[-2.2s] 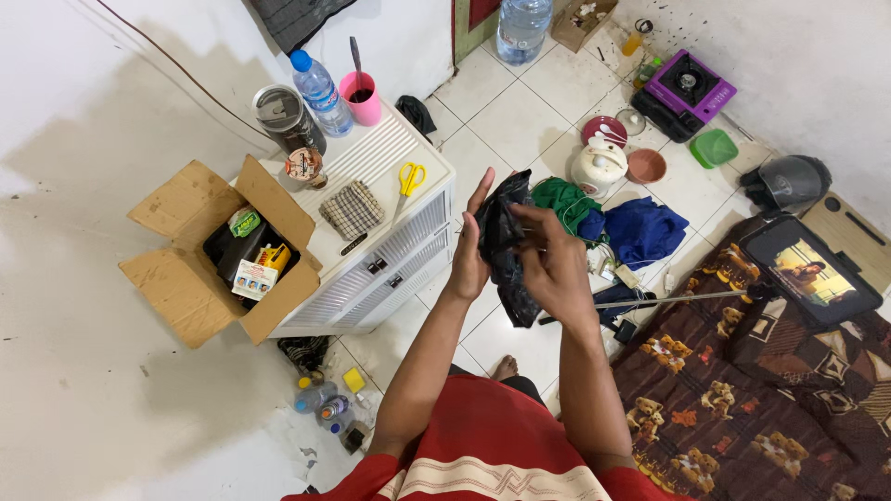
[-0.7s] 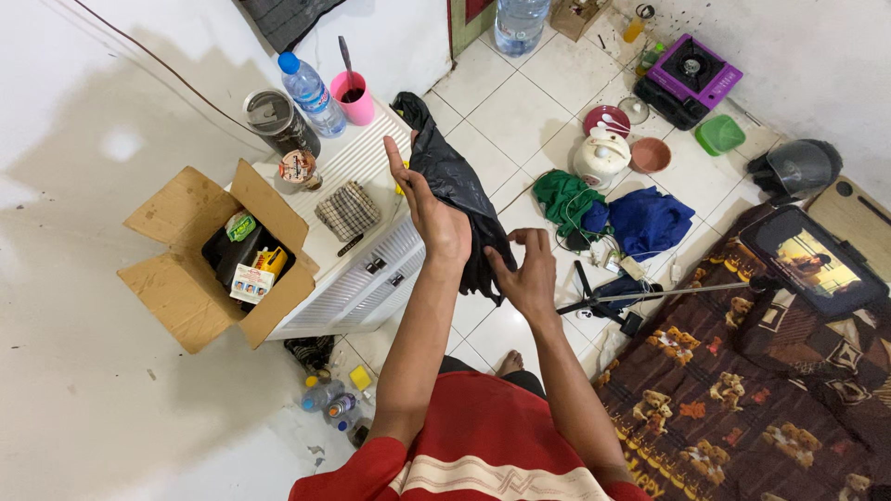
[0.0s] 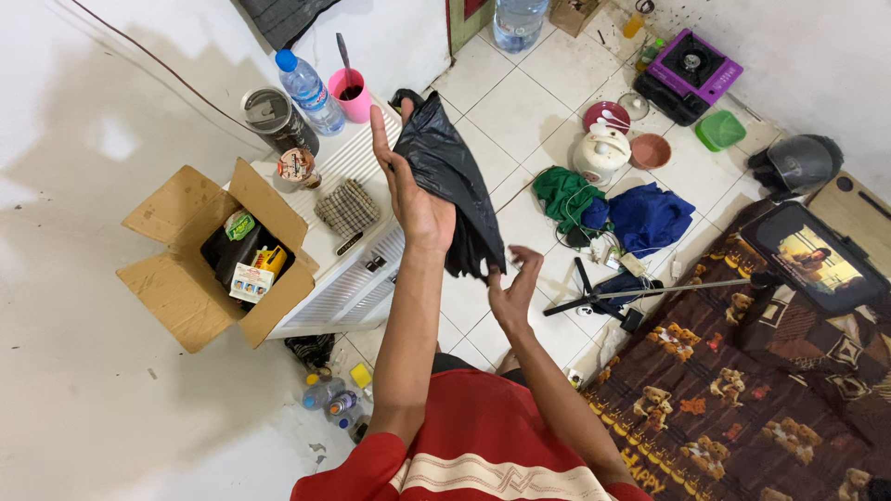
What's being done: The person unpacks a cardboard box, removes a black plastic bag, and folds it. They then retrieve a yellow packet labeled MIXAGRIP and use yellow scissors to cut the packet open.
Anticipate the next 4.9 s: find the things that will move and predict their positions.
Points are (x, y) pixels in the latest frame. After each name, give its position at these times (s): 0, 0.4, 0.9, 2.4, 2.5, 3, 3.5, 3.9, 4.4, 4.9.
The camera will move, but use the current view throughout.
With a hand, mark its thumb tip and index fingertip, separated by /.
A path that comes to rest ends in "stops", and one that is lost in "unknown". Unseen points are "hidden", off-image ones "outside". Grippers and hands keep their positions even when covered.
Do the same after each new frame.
black plastic bag: (457, 181) (462, 186) (459, 185) (504, 221) (501, 221) (513, 243) (539, 241) (517, 255) (509, 250) (507, 241)
left hand: (381, 153)/(371, 111) (388, 160)/(377, 120) (391, 155)/(376, 114) (484, 202)/(483, 221) (479, 194)/(474, 217) (500, 218)/(495, 223) (513, 287)/(501, 293) (494, 238)/(511, 251) (484, 233)/(505, 240) (494, 249)/(505, 230)
right hand: (495, 266)/(513, 249) (499, 236)/(514, 241) (486, 275)/(510, 239) (491, 268)/(495, 249) (491, 272)/(494, 250) (522, 211)/(527, 197) (566, 185)/(570, 177) (526, 240)/(528, 231) (516, 291)/(504, 250) (574, 218)/(557, 198)

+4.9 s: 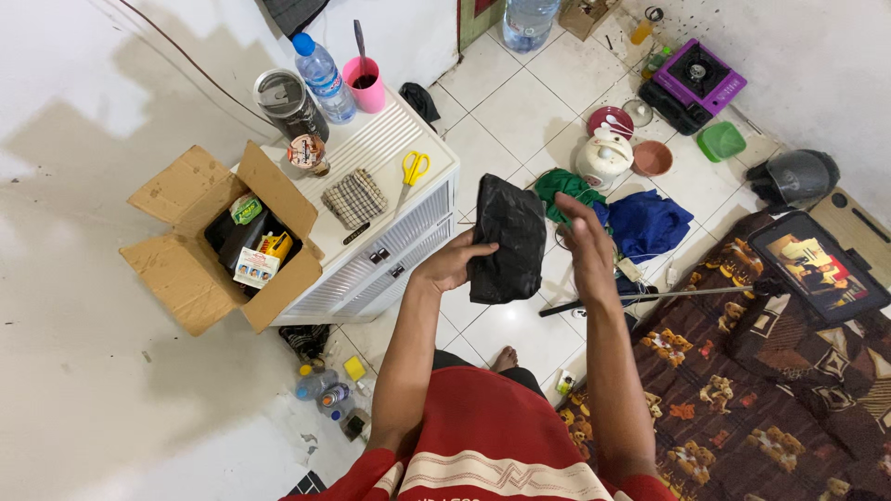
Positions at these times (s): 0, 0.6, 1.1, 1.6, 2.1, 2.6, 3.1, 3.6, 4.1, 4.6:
black plastic bag: (510, 241) (514, 247) (521, 251) (505, 213) (497, 220) (519, 254) (506, 233) (512, 221) (535, 212) (516, 231)
left hand: (497, 248)/(508, 230) (507, 248)/(518, 247) (513, 278)/(514, 258) (509, 228)/(503, 221) (499, 223)/(492, 213) (521, 269)/(517, 237) (504, 248)/(501, 232) (510, 245)/(505, 221) (523, 260)/(478, 184) (498, 230)/(511, 222)
right hand: (579, 221)/(562, 200) (533, 238)/(535, 192) (567, 218)/(547, 189) (517, 246)/(520, 226) (520, 254)/(512, 234) (536, 188)/(539, 195) (530, 254)/(530, 206) (511, 261)/(518, 196) (534, 222)/(538, 219) (514, 249)/(529, 212)

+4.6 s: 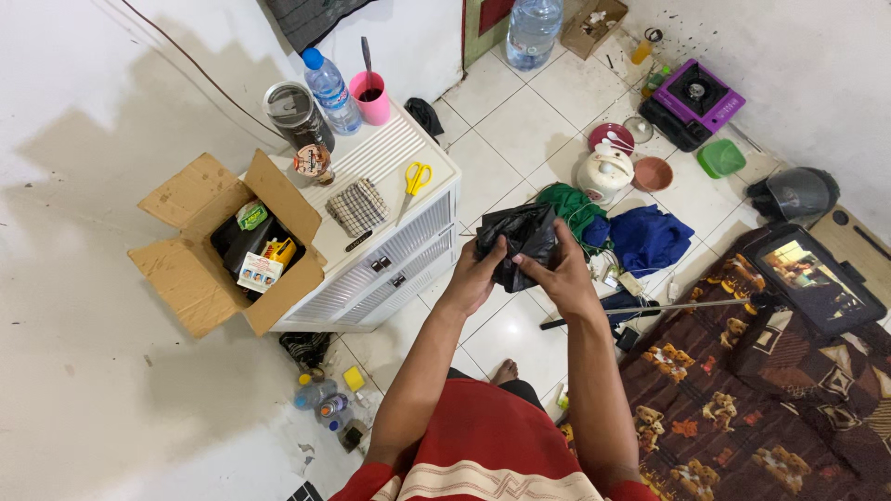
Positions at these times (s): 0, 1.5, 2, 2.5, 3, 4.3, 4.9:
black plastic bag: (518, 241) (510, 236) (507, 235) (537, 240) (518, 230) (506, 259) (499, 244)
left hand: (500, 240)/(513, 233) (502, 239)/(499, 205) (508, 240)/(504, 205) (538, 266)/(525, 208) (498, 242)/(502, 201) (480, 265)/(503, 250) (496, 261)/(492, 236)
right hand: (515, 259)/(530, 223) (529, 240)/(541, 202) (511, 257)/(531, 209) (540, 243)/(554, 218) (515, 299)/(539, 228) (548, 247)/(522, 240) (512, 250)/(515, 226)

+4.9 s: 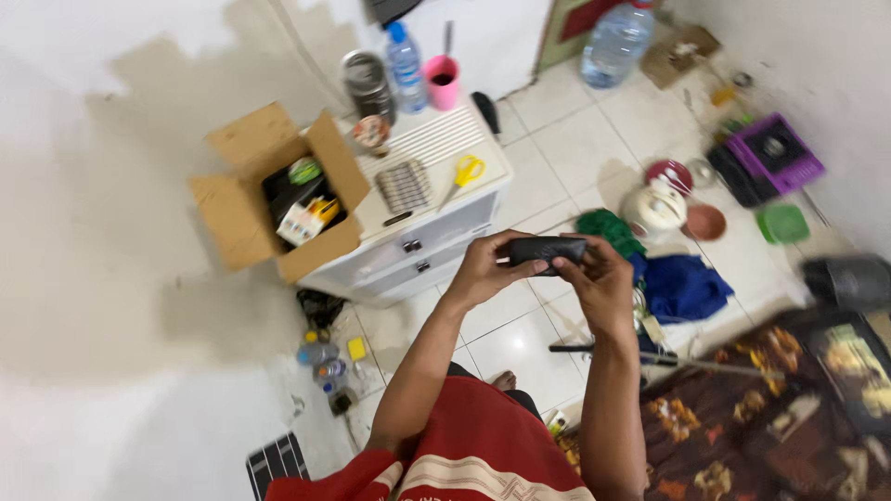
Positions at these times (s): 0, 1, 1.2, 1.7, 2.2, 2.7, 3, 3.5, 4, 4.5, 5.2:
black plastic bag: (546, 252) (299, 210) (257, 172) (254, 183) (267, 189) (272, 182) (271, 184) (274, 185) (275, 185) (276, 182) (260, 184)
left hand: (540, 267)/(540, 242) (276, 223)/(258, 203) (222, 204)/(194, 183) (244, 203)/(233, 173) (259, 212)/(260, 180) (258, 204)/(259, 180) (267, 214)/(265, 191) (278, 205)/(279, 202) (286, 194)/(282, 200) (289, 196)/(291, 196) (273, 214)/(250, 175)
right hand: (557, 261)/(565, 238) (313, 206)/(309, 188) (278, 162)/(271, 149) (249, 157)/(261, 155) (295, 188)/(276, 166) (278, 147)/(279, 141) (279, 154)/(278, 146) (292, 162)/(285, 156) (290, 166)/(286, 157) (295, 167)/(281, 153) (284, 164)/(263, 153)

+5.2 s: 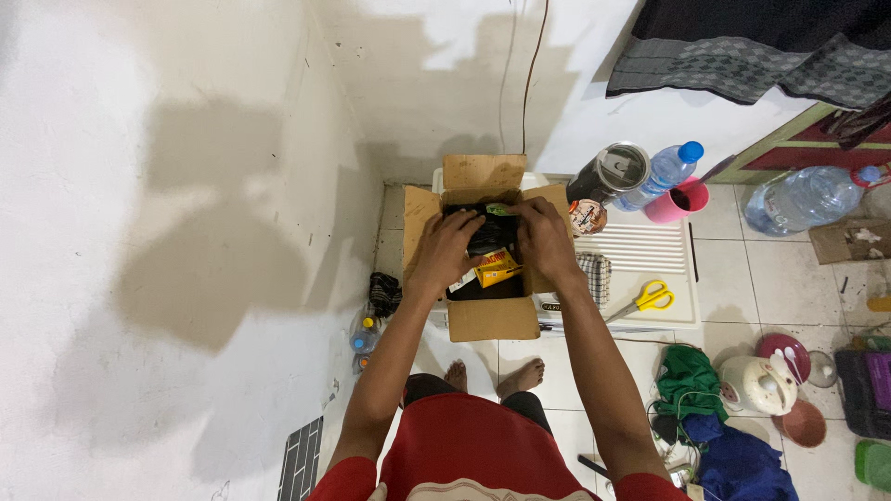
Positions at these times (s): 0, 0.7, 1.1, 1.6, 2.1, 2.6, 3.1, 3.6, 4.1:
black plastic bag: (487, 231) (463, 218) (462, 223) (478, 211) stops
yellow MIXAGRIP packet: (497, 267) (497, 267) (497, 267) (497, 267) (482, 271) (515, 262) (577, 274) (582, 285) (630, 293)
small white printed packet: (462, 278) (462, 278) (447, 267) (441, 245) (441, 241) (464, 256) (483, 261) (487, 250) (487, 250)
left hand: (479, 260)/(479, 215) (452, 243)/(451, 220) (453, 272)/(445, 257) (445, 247)/(438, 237) (441, 237)/(431, 223) (463, 255)/(456, 238) (486, 259)/(475, 234) (564, 325)/(544, 227) (579, 309)/(577, 248)
right hand: (523, 227)/(510, 207) (469, 238)/(467, 201) (473, 248)/(472, 230) (506, 250)/(495, 245) (502, 271)/(491, 258) (535, 256)/(534, 246) (586, 281)/(587, 264) (573, 292)/(579, 270) (604, 317)/(630, 287)

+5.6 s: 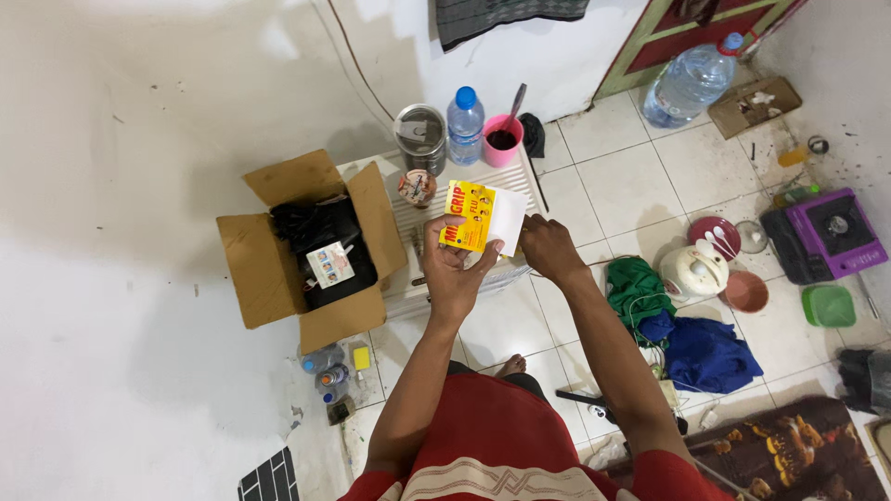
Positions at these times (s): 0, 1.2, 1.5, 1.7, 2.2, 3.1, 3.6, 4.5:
yellow MIXAGRIP packet: (473, 217) (741, 121) (778, 80) (796, 72) (816, 32) outside outside outside
yellow-handled scissors: hidden (800, 153) (837, 111) (851, 94) (868, 63) outside outside (691, 29)
left hand: (500, 246)/(465, 220) (759, 157)/(740, 117) (771, 96)/(757, 76) (773, 70)/(765, 65) (838, 38)/(814, 5) outside outside outside
right hand: (528, 244)/(520, 241) (773, 155)/(797, 146) (807, 111)/(828, 109) (817, 95)/(839, 90) (841, 62)/(869, 57) outside outside (679, 11)/(696, 36)

